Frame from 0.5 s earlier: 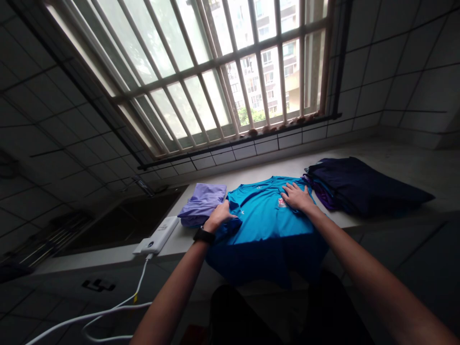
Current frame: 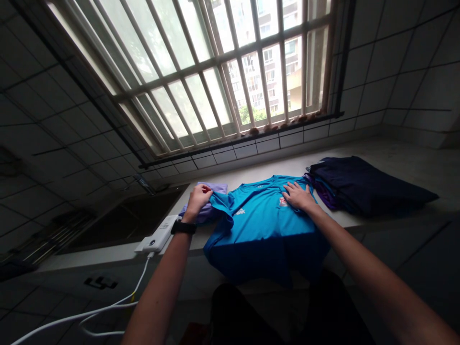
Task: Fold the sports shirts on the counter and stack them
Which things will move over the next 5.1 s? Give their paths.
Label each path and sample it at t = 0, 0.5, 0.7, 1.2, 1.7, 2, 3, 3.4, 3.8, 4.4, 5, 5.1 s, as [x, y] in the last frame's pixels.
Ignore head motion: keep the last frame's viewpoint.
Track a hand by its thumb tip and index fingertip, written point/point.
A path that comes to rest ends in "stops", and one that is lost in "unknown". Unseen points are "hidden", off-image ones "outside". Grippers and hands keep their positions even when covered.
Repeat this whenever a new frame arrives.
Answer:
left hand: [210, 192]/[209, 192] [202, 204]/[196, 196] [207, 195]/[203, 185] [233, 200]/[231, 197] [223, 195]/[224, 191] [211, 185]/[214, 182] [246, 199]/[244, 198] stops

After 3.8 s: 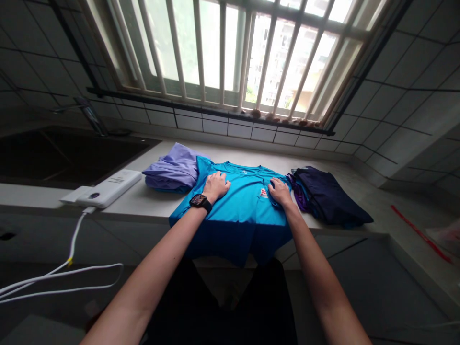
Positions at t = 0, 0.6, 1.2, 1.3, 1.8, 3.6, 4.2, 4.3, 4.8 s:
left hand: [227, 181]/[225, 180] [227, 181]/[225, 180] [227, 181]/[225, 179] [227, 181]/[225, 179] [227, 181]/[225, 179] [213, 190]/[216, 185] [213, 185]/[212, 183] [208, 207]/[210, 201] [207, 195]/[216, 191]
right hand: [269, 185]/[268, 181] [269, 185]/[268, 179] [265, 184]/[270, 163] [265, 185]/[270, 165] [270, 181]/[265, 179] [270, 192]/[266, 191] [276, 190]/[272, 190] [276, 211]/[275, 212] [276, 205]/[272, 205]

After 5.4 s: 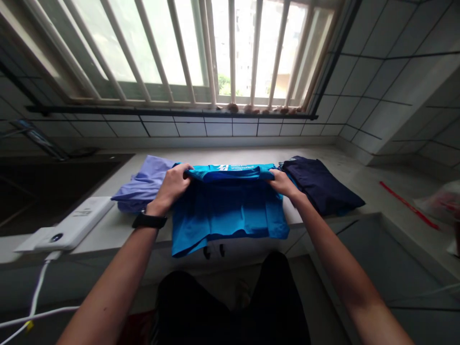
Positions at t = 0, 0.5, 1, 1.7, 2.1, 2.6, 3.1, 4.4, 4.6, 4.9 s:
turquoise sports shirt with white print: [230, 201] [230, 205] [232, 211] [228, 210] [232, 205] [239, 205] [238, 202] [237, 204] [235, 203] [233, 202]
left hand: [191, 178]/[196, 175] [193, 238]/[193, 233] [185, 221]/[177, 233] [200, 221]/[202, 223] [219, 218]/[221, 205] [217, 222]/[213, 211] [204, 241]/[220, 229] [221, 199]/[225, 191] [225, 203]/[225, 188] [222, 195]/[214, 182]
right hand: [265, 178]/[265, 180] [275, 233]/[273, 223] [296, 210]/[286, 212] [266, 187]/[260, 187] [241, 178]/[237, 168] [232, 184]/[233, 175] [267, 245]/[256, 226] [259, 193]/[251, 187] [251, 195]/[244, 186] [244, 188]/[239, 179]

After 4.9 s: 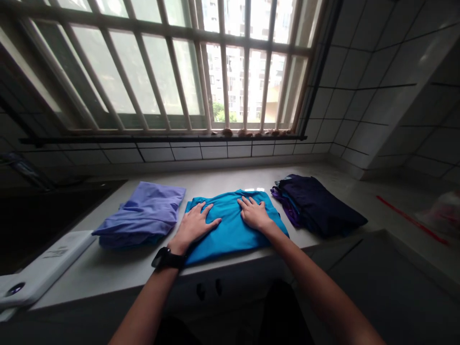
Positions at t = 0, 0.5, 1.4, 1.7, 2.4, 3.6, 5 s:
turquoise sports shirt with white print: [231, 225] [234, 224] [222, 224] [222, 231] [231, 234] [121, 165] [148, 203]
left hand: [219, 218]/[212, 205] [230, 227]/[215, 215] [222, 248]/[205, 258] [189, 283]/[199, 253] [210, 227]/[209, 210] [72, 212]/[98, 193] [142, 209]/[147, 210]
right hand: [242, 210]/[237, 200] [243, 198]/[237, 192] [242, 265]/[223, 253] [234, 269]/[227, 267] [253, 216]/[250, 202] [162, 140]/[160, 124] [143, 226]/[146, 219]

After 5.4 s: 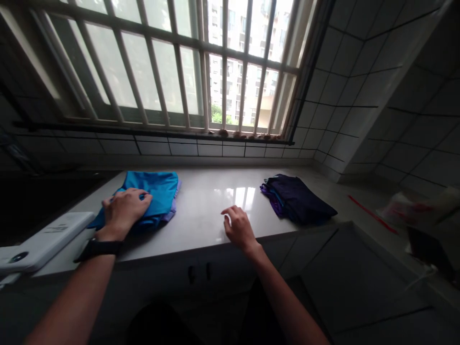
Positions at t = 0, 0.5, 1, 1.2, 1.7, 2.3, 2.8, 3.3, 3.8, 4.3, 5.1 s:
navy sports shirt with patterned shoulders: [300, 198] [300, 198] [300, 198] [297, 195] [284, 166] [239, 190] [234, 202] [240, 204] [234, 203] stops
left hand: [151, 192]/[149, 194] [203, 203]/[205, 205] [202, 203]/[204, 205] [202, 204]/[204, 205] [201, 206]/[204, 206] [193, 196]/[195, 195] [201, 197]/[199, 191] [205, 205]/[203, 204] [195, 195]/[195, 200] [204, 201]/[203, 202] [198, 201]/[207, 195]
right hand: [225, 217]/[217, 216] [233, 216]/[226, 215] [274, 191]/[277, 191] [282, 197]/[286, 200] [290, 117]/[287, 126] [255, 157]/[256, 164] [226, 196]/[224, 183] [227, 193]/[223, 193] [245, 189]/[243, 182] [235, 193]/[231, 185] [214, 214]/[212, 220]

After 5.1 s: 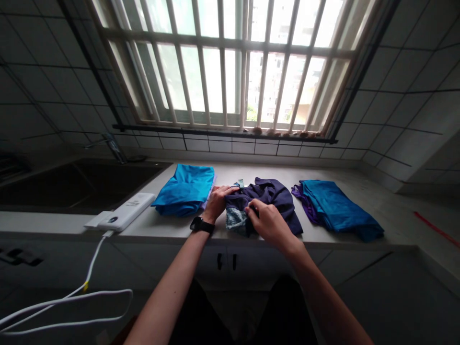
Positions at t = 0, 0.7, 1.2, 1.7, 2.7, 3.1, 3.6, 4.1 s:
navy sports shirt with patterned shoulders: [266, 202] [250, 220] [234, 235] [248, 224] [252, 227] [252, 227] [263, 225] [259, 223]
left hand: [231, 194]/[239, 190] [229, 193]/[236, 183] [229, 197]/[233, 183] [229, 189]/[233, 183] [241, 187]/[242, 183] [244, 194]/[242, 193] [240, 193]/[239, 193] [239, 196]/[240, 191]
right hand: [246, 209]/[244, 214] [271, 210]/[272, 214] [251, 223]/[251, 212] [275, 175]/[274, 172] [275, 193]/[271, 179] [277, 192]/[272, 186] [298, 187]/[293, 180] [260, 197]/[257, 191]

